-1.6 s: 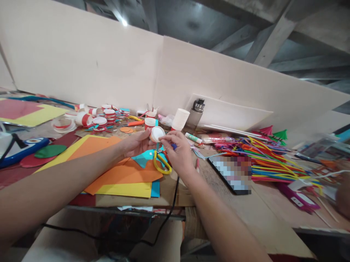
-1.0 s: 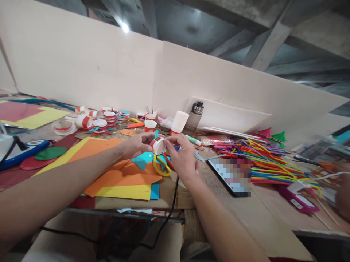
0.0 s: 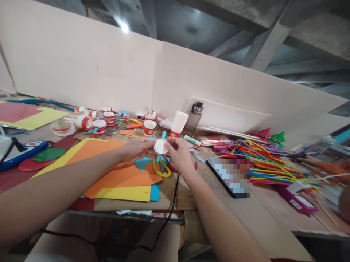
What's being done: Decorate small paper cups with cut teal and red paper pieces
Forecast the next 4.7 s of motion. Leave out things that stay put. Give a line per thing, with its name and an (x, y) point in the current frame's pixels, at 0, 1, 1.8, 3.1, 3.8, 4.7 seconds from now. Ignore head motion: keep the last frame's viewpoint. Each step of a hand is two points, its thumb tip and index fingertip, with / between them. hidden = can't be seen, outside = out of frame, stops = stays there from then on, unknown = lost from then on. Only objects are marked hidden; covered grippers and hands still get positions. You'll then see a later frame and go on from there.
short paper cup with teal paper pieces: (161, 147) (159, 147) (146, 150) (146, 148) hidden (145, 153)
left hand: (157, 141)/(163, 147) (161, 149)/(164, 147) (149, 148)/(142, 150) (147, 128)/(143, 139) (158, 163)/(155, 170) (144, 147)/(142, 150)
right hand: (166, 144)/(165, 142) (161, 146)/(167, 140) (167, 144)/(169, 141) (163, 146)/(164, 142) (174, 140)/(170, 147) (174, 143)/(171, 146)

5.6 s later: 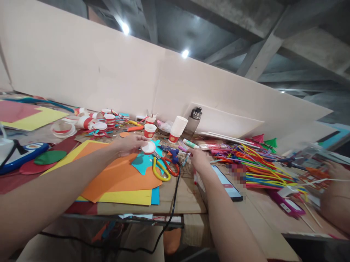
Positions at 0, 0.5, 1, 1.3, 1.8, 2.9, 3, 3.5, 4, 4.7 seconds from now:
short paper cup with teal paper pieces: (148, 148) (150, 150) (145, 146) (143, 144) (149, 151) (154, 154) stops
red and clear pen: (195, 176) (195, 176) (195, 173) (193, 166) (182, 142) (175, 158) stops
left hand: (151, 145)/(151, 142) (152, 149)/(153, 146) (149, 142)/(151, 143) (148, 139)/(151, 141) (155, 145)/(156, 142) (159, 150)/(161, 141) stops
right hand: (193, 157)/(186, 153) (189, 157)/(184, 157) (198, 167)/(193, 166) (196, 168)/(193, 170) (171, 136)/(171, 136) (162, 146)/(163, 146) stops

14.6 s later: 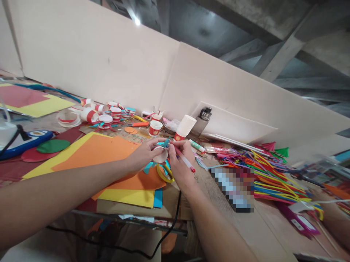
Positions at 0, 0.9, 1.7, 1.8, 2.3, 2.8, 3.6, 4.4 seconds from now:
short paper cup with teal paper pieces: (160, 154) (158, 151) (154, 143) (154, 143) (156, 144) (150, 149) (153, 143) (152, 143)
red and clear pen: (184, 159) (190, 159) (191, 168) (191, 168) (190, 170) hidden hidden hidden
left hand: (166, 149)/(170, 140) (162, 149)/(163, 142) (156, 142)/(158, 138) (157, 142)/(159, 138) (158, 142)/(159, 140) (156, 148)/(155, 143) (154, 145)/(157, 142) (158, 148)/(160, 146)
right hand: (171, 144)/(172, 145) (179, 143)/(177, 141) (196, 167)/(191, 167) (196, 167)/(191, 167) (196, 166)/(191, 164) (195, 156)/(192, 158) (156, 115)/(154, 116) (147, 112)/(149, 111)

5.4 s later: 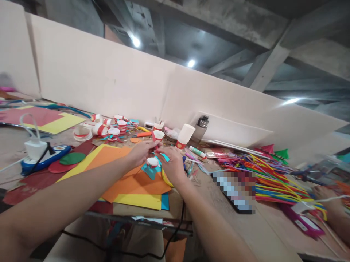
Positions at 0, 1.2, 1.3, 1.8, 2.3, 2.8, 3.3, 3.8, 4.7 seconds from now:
small red paper strip: (156, 151) (163, 142) (161, 142) (166, 147) (168, 149) (169, 148) (168, 152) stops
left hand: (160, 142)/(161, 145) (166, 149)/(165, 153) (164, 147)/(164, 151) (168, 152)/(166, 160) (170, 160)/(168, 164) (170, 157)/(168, 163) (171, 158)/(168, 165) stops
right hand: (158, 152)/(154, 153) (161, 151)/(163, 154) (159, 153)/(161, 155) (165, 149)/(163, 151) (168, 147)/(167, 153) (168, 147)/(166, 152) (170, 146)/(167, 151) stops

